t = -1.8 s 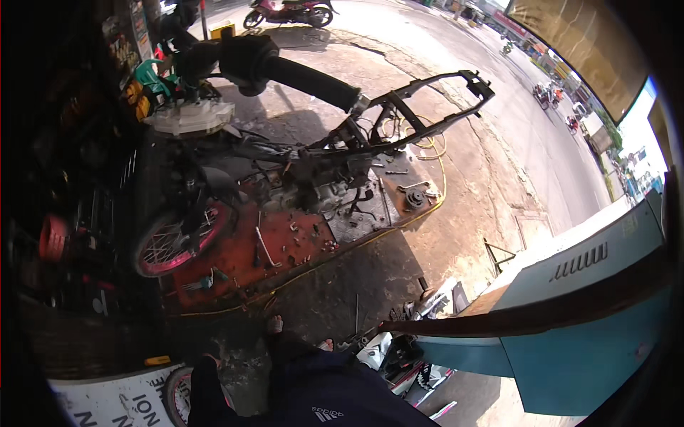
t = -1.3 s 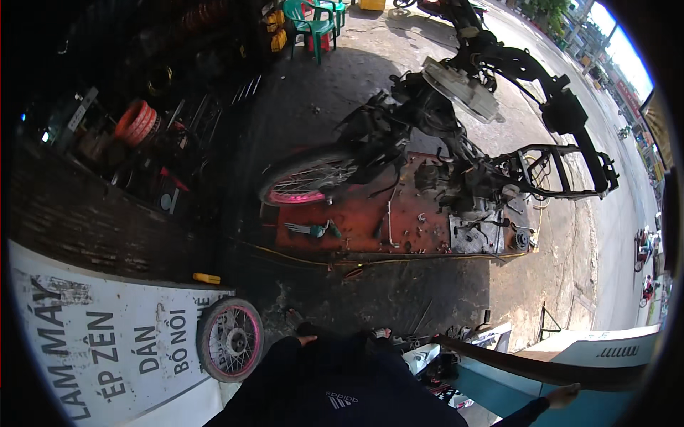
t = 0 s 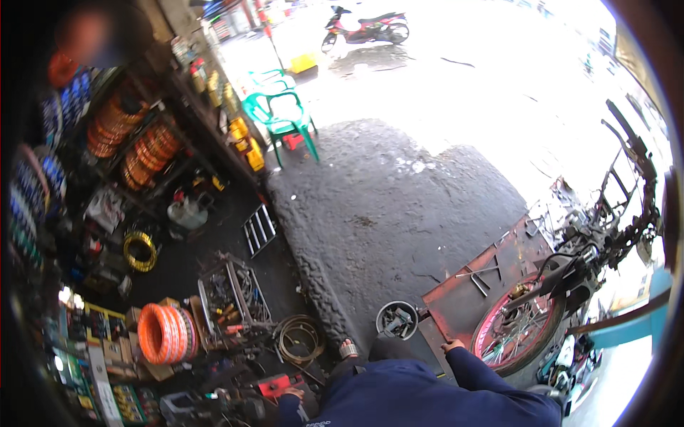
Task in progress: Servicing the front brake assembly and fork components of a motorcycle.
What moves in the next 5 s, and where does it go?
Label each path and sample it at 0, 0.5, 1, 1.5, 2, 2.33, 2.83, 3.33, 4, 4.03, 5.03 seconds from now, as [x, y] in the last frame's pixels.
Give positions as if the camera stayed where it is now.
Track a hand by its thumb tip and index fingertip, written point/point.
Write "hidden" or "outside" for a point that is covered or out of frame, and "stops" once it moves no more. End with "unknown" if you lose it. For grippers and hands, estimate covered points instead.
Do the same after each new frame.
left hand: [305, 390]/[303, 392] [300, 244]/[299, 245] [381, 200]/[378, 198] [468, 159]/[466, 160] [508, 219]/[511, 222] [530, 252]/[533, 257] [532, 243]/[531, 248] [527, 227]/[524, 231] [515, 241]/[516, 247] [513, 241]/[514, 247] [514, 261]/[515, 264]
right hand: [438, 346]/[444, 344] [412, 332]/[417, 335] [446, 268]/[443, 273] [425, 245]/[421, 250] [505, 235]/[504, 239] [525, 271]/[527, 276] [528, 249]/[529, 250] [524, 233]/[523, 233] [512, 242]/[513, 243] [511, 241]/[512, 242] [512, 268]/[513, 268]

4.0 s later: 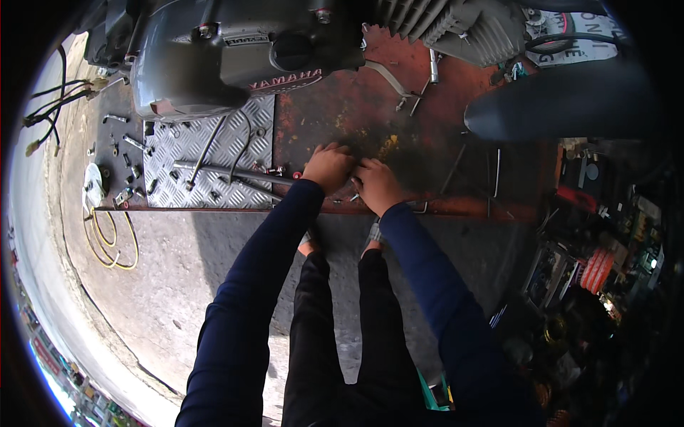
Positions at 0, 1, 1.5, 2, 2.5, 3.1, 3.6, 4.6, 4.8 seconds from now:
left hand: [345, 172]/[353, 158] [379, 136]/[382, 130] [385, 208]/[383, 200] [405, 263]/[407, 258] [398, 258]/[401, 252] [382, 242]/[395, 233] [382, 242]/[385, 238] [262, 60]/[260, 55] [287, 86]/[287, 84]
right hand: [359, 179]/[356, 172] [407, 133]/[398, 129] [397, 198]/[393, 189] [356, 76]/[355, 66] [379, 26]/[381, 17] outside [316, 13]/[316, 6] [366, 58]/[380, 34] [376, 77]/[380, 74]

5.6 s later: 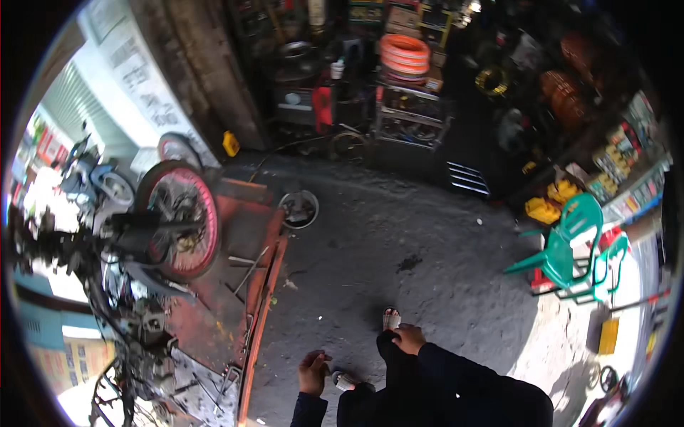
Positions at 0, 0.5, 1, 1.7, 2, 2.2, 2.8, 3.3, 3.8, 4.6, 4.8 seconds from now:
metal stand with brake disc top: hidden hidden hidden [528, 145] [528, 145] [525, 148] [511, 139] [480, 108] [436, 124] [257, 318] [220, 340]
left hand: [322, 355]/[326, 354] [357, 326]/[355, 325] [412, 158]/[407, 159] [467, 148]/[466, 152] [461, 132]/[458, 135] [470, 139]/[468, 143] [518, 181]/[520, 187] [502, 179]/[501, 185] [497, 185]/[495, 192] [420, 307]/[417, 310] [382, 346]/[383, 349]
right hand: [397, 339]/[398, 332] [502, 341]/[505, 347] [520, 241]/[519, 247] [528, 155]/[530, 160] [522, 147]/[527, 155] [517, 148]/[522, 157] [496, 110]/[501, 113] [470, 93]/[471, 94] [431, 118]/[429, 111] [288, 321]/[264, 304] [241, 348]/[227, 330]

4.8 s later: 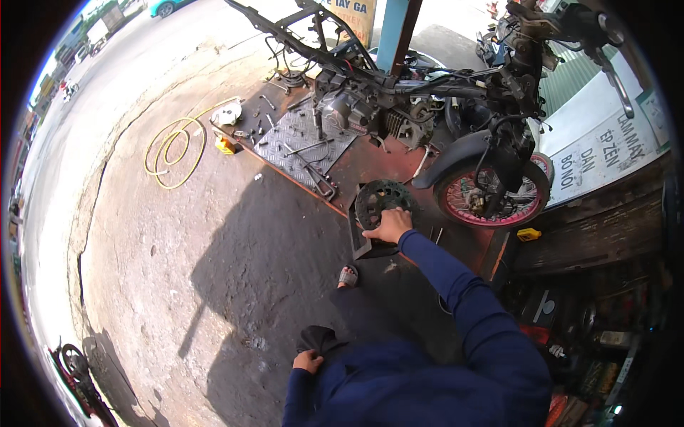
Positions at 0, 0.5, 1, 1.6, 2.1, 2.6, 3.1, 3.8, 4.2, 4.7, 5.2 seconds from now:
metal stand with brake disc top: [382, 211] [382, 177] [386, 180] [384, 177] [384, 177] [384, 177] [382, 179] [386, 180] [392, 170] [399, 160] [403, 162]
left hand: [323, 358]/[317, 354] [298, 306]/[296, 303] [281, 297]/[280, 295] [277, 272]/[278, 275] [341, 204]/[339, 203] [344, 188]/[344, 181] [352, 193]/[352, 184] [357, 188]/[359, 179] [364, 172]/[365, 166] [376, 161]/[376, 154] [369, 142]/[375, 136]
right hand: [369, 234]/[388, 222] [361, 193]/[380, 184] [363, 186]/[384, 183] [379, 312]/[380, 313] [409, 188]/[410, 181] [418, 178]/[421, 177] [397, 207]/[399, 204] [386, 211]/[392, 208] [393, 195]/[398, 194] [405, 182]/[410, 184] [413, 184]/[415, 184]

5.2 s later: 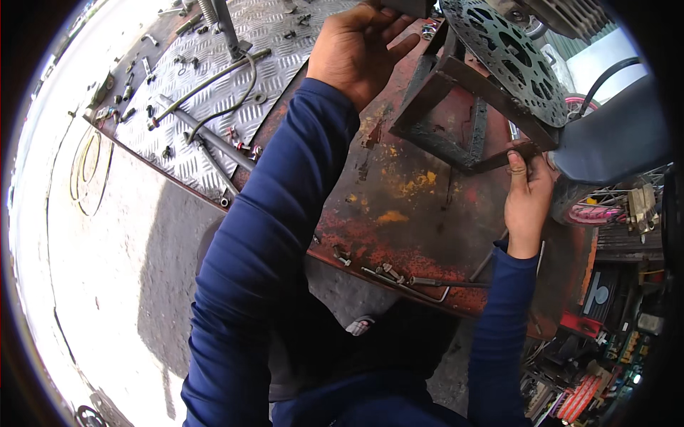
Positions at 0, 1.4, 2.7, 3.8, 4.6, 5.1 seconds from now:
metal stand with brake disc top: [481, 85] [474, 133] [453, 129] stops
pink-rimmed front wheel with fork and fender: [620, 187] [620, 187] [614, 168] [638, 183] [650, 189] [639, 184]
left hand: [377, 9]/outside [367, 158]/[368, 140] [168, 24]/[174, 12] unknown
right hand: [512, 151]/[511, 147] [474, 236]/[484, 221] [633, 237]/[619, 210] unknown

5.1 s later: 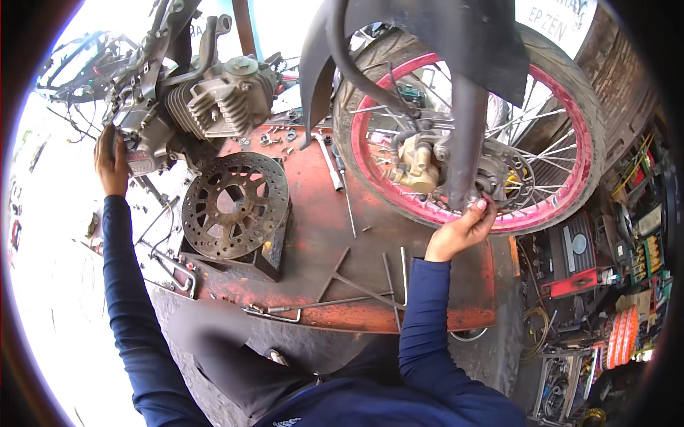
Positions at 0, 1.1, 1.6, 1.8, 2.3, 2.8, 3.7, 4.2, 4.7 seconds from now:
metal stand with brake disc top: [237, 211] [237, 211] [237, 211] [237, 211] [237, 211] [237, 211] [237, 211] [237, 211] [260, 193]
pink-rimmed front wheel with fork and fender: [468, 133] [493, 155] [493, 155] [493, 155] [493, 155] [493, 155] [493, 155] [472, 177] [476, 183]
left hand: [117, 138]/[112, 123] [97, 165]/[92, 151] outside outside [572, 206]/[566, 204] [490, 127]/[487, 133] [404, 103]/[407, 105] [478, 154]/[500, 168] [485, 166]/[503, 168]
right hand: [486, 200]/[485, 194] [463, 287]/[434, 282] outside [592, 381]/[591, 383] [613, 239]/[612, 237] [500, 103]/[498, 102] [331, 65]/[326, 71] [289, 185]/[270, 205] [286, 187]/[278, 196]

